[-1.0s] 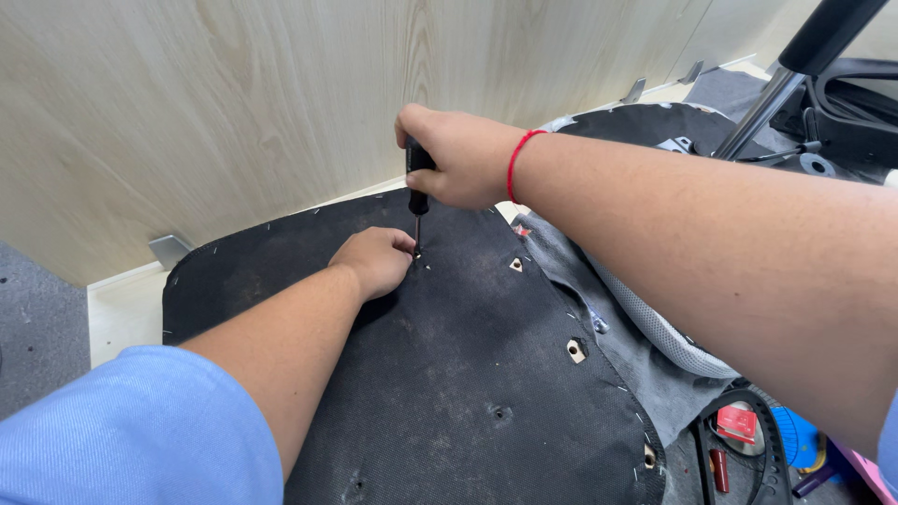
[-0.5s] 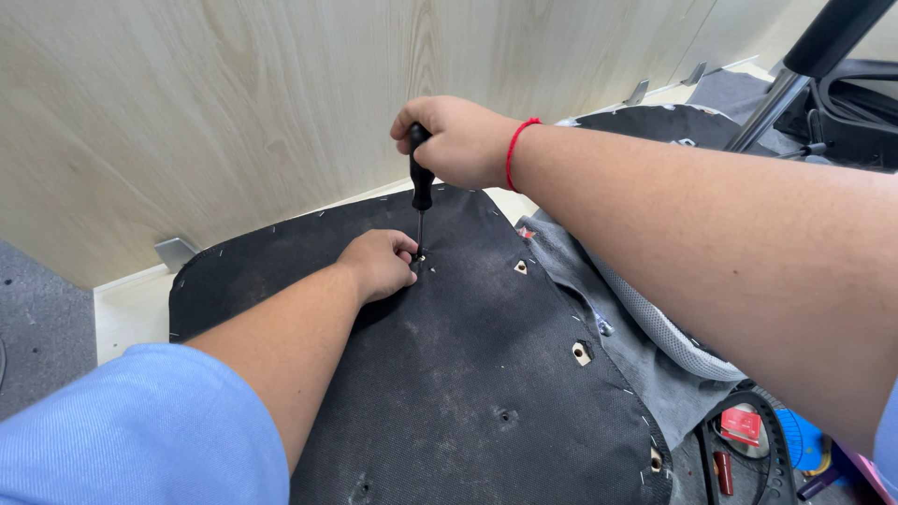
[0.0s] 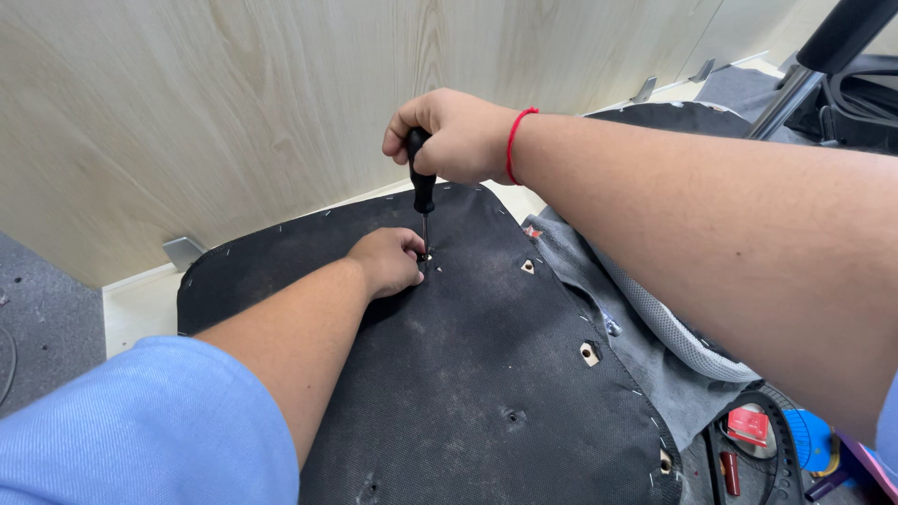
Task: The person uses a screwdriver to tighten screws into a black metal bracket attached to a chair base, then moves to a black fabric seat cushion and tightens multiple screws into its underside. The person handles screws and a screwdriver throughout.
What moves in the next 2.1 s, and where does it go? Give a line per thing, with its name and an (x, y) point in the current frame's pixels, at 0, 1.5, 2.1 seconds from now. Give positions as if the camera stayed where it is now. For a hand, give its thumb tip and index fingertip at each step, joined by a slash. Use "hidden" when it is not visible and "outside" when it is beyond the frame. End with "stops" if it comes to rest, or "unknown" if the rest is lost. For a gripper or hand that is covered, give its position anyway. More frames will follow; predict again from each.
black-handled screwdriver: (424, 189) (453, 202) (397, 235)
left hand: (419, 279)/(424, 253) (417, 278)/(426, 251) (425, 250)/(433, 260)
right hand: (419, 163)/(385, 160) (445, 169)/(455, 156) (617, 77)/(539, 40)

